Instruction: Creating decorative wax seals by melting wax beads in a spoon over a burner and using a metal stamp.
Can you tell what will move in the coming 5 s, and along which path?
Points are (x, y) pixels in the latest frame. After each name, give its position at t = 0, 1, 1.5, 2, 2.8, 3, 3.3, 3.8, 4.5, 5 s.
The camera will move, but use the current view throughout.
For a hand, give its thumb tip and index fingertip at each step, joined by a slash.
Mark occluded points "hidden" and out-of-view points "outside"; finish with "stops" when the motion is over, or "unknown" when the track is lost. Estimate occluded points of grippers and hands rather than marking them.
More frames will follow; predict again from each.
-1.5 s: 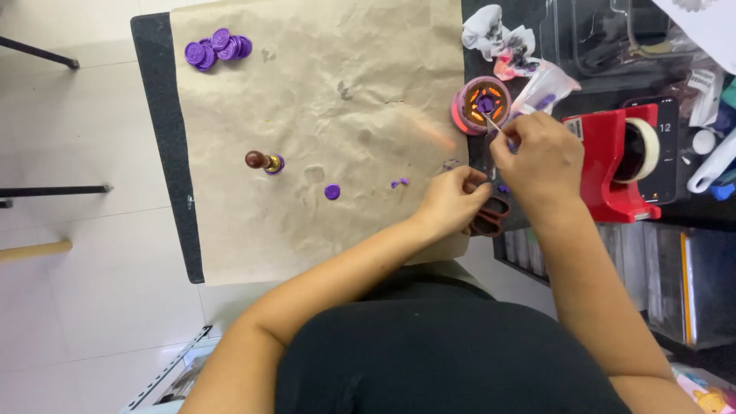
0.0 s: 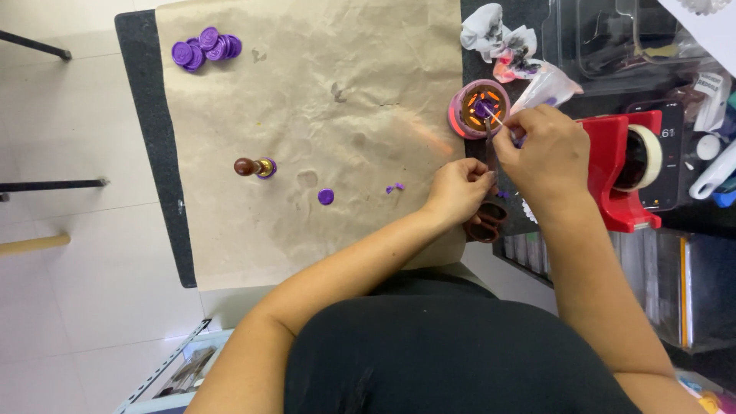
thin wooden stirring stick: (496, 118) (432, 167) (418, 185) (433, 168) (504, 123) (502, 114) (499, 120) (497, 120) (501, 111) (438, 170)
left hand: (492, 174)/(492, 179) (349, 234)/(345, 237) (237, 194)/(220, 176) (243, 196)/(226, 181) (427, 198)/(432, 193) (480, 178)/(474, 167) (491, 176)/(485, 169) (491, 174)/(490, 170) (493, 174)/(491, 171) (395, 201)/(395, 194)
right hand: (505, 130)/(510, 130) (447, 173)/(449, 174) (286, 172)/(267, 150) (448, 172)/(448, 170) (517, 123)/(515, 119) (512, 123)/(515, 120) (508, 127)/(511, 127) (514, 126)/(511, 126) (527, 119)/(517, 116) (455, 181)/(446, 177)

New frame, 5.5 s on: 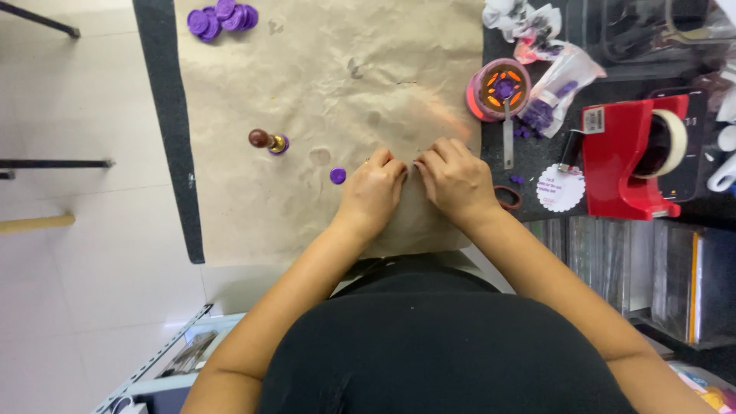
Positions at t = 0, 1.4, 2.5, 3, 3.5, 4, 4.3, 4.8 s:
wax seal stamp with wooden handle: (267, 140) (267, 140) (268, 140) (271, 140) (272, 141) (320, 89) (359, 129) (342, 171)
left hand: (403, 173)/(400, 173) (459, 178)/(448, 182) (286, 161)/(245, 120) (289, 162)/(247, 120) (290, 163)/(246, 120) (289, 161)/(237, 122) (315, 213)/(304, 201) (345, 224)/(327, 202)
right hand: (420, 164)/(425, 162) (537, 89)/(543, 106) (275, 145)/(260, 140) (277, 147)/(257, 143) (281, 146)/(260, 143) (309, 94)/(312, 89) (348, 138)/(352, 128) (334, 178)/(337, 170)

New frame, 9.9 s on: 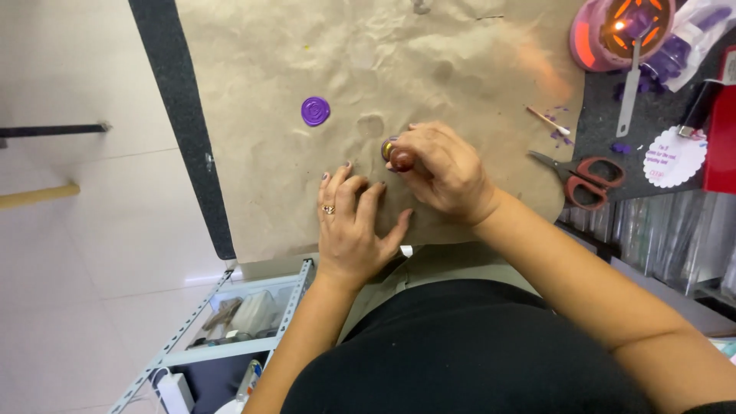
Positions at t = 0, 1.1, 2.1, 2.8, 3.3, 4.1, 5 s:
brown kraft paper sheet: (385, 86) (385, 86) (385, 86) (385, 86) (385, 86) (403, 68) (398, 65)
left hand: (408, 210)/(381, 188) (300, 183)/(287, 185) (286, 173)/(272, 169) (288, 173)/(274, 169) (298, 167)/(204, 147) (290, 147)/(237, 145) (274, 132)/(255, 123)
right hand: (393, 166)/(394, 145) (455, 200)/(469, 171) (449, 182)/(452, 178) (454, 183)/(455, 178) (462, 179)/(458, 176) (467, 183)/(460, 174) (449, 75)/(442, 77)

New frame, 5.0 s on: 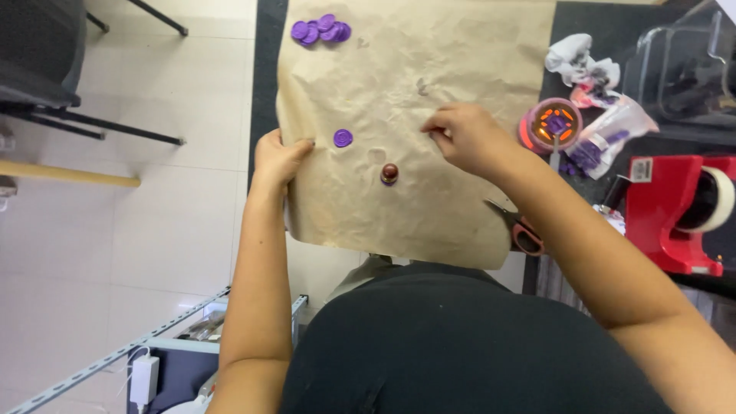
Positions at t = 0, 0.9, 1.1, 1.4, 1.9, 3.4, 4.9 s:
brown kraft paper sheet: (408, 127) (415, 127) (415, 127) (414, 129) (412, 130) (413, 133) (381, 135)
purple wax seal: (343, 138) (341, 140) (341, 141) (341, 142) (341, 144) (346, 146) (327, 132)
left hand: (313, 143)/(303, 137) (333, 155)/(317, 139) (334, 157)/(318, 138) (331, 156)/(316, 137) (326, 150)/(308, 139) (321, 147)/(315, 144) (325, 140)/(326, 130)
right hand: (431, 130)/(427, 130) (345, 136)/(336, 143) (346, 137)/(341, 145) (343, 133)/(339, 142) (335, 134)/(337, 141) (347, 133)/(355, 140) (330, 57)/(327, 27)

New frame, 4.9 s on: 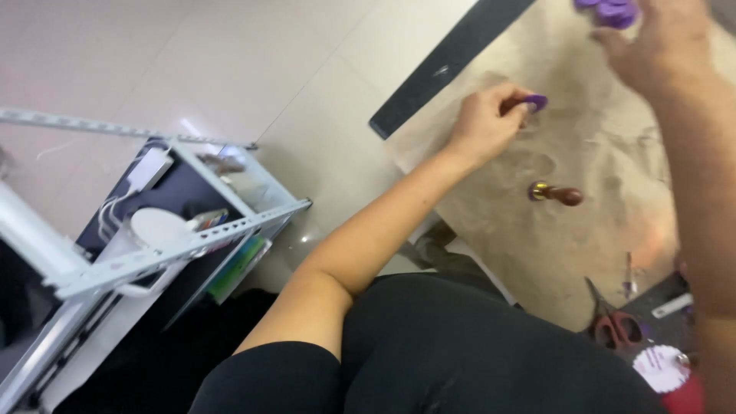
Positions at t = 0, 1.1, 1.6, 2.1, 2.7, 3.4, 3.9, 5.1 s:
purple wax seal: (535, 102) (523, 102) (523, 91) (537, 86) (519, 93) (515, 82) stops
bunch of purple wax seals: (616, 13) (611, 50) (608, 55) (606, 59) (605, 63) (594, 66) (494, 97) (372, 111)
left hand: (525, 108)/(536, 100) (530, 97)/(531, 80) (533, 88)/(544, 72) (562, 47)/(575, 51) (532, 34)/(557, 59) (513, 66)/(527, 57) (501, 58)/(525, 69) (385, 93)/(395, 93)
right hand: (593, 28)/outside (603, 56)/(606, 40) (601, 69)/(604, 47) (554, 90)/(564, 50) (605, 81)/(608, 60) (597, 77)/(589, 57) (524, 53)/(520, 52) (595, 12)/outside

